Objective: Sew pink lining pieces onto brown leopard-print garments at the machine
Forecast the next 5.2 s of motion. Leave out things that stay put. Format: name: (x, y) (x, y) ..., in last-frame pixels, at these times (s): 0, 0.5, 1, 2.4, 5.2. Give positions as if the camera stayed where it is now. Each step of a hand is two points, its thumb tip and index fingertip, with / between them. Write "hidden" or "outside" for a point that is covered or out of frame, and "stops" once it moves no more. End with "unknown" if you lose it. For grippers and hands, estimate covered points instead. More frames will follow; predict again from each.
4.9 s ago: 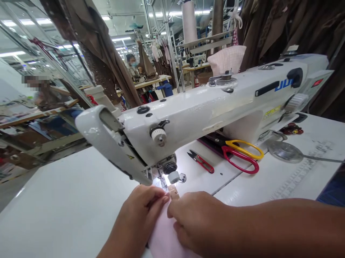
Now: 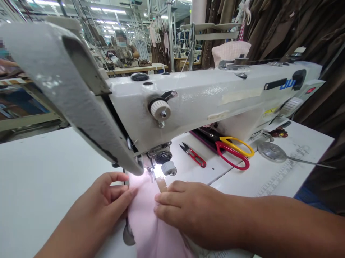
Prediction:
pink lining fabric piece: (147, 221) (144, 225) (152, 226) (150, 228) (146, 225)
right hand: (167, 223)/(163, 222) (170, 233)/(162, 224) (173, 232)/(174, 228) (167, 222)/(155, 207) outside

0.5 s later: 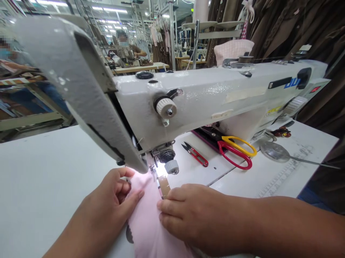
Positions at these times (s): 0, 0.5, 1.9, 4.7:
pink lining fabric piece: (147, 222) (155, 224) (152, 226) (148, 223)
right hand: (173, 231)/(165, 222) (175, 230)/(176, 226) (169, 219)/(157, 205) outside

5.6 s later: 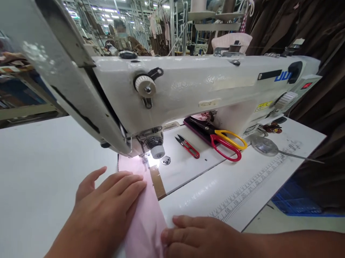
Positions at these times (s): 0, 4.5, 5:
pink lining fabric piece: (144, 219) (140, 221) (156, 228)
left hand: (133, 192)/(144, 187) (132, 208)/(135, 205) (149, 198)/(148, 203)

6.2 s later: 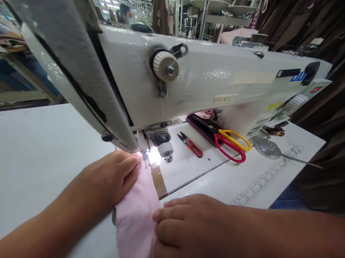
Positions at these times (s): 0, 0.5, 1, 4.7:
pink lining fabric piece: (137, 211) (130, 198) (135, 198) (145, 226)
right hand: outside/(166, 257) (152, 222)/(162, 229) (154, 204)/(157, 204) outside

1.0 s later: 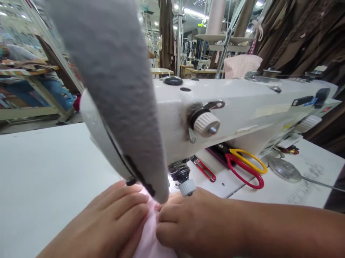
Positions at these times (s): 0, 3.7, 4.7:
pink lining fabric piece: (149, 235) outside (151, 242)
left hand: (142, 217)/(151, 212) (157, 231)/(164, 212) (146, 201)/(151, 189)
right hand: (170, 241)/(173, 241) outside outside

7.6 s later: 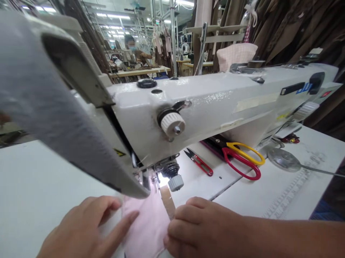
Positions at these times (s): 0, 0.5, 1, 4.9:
right hand: (169, 245)/(176, 245) (170, 251)/(170, 246) outside/(157, 237) (159, 233)/(171, 211)

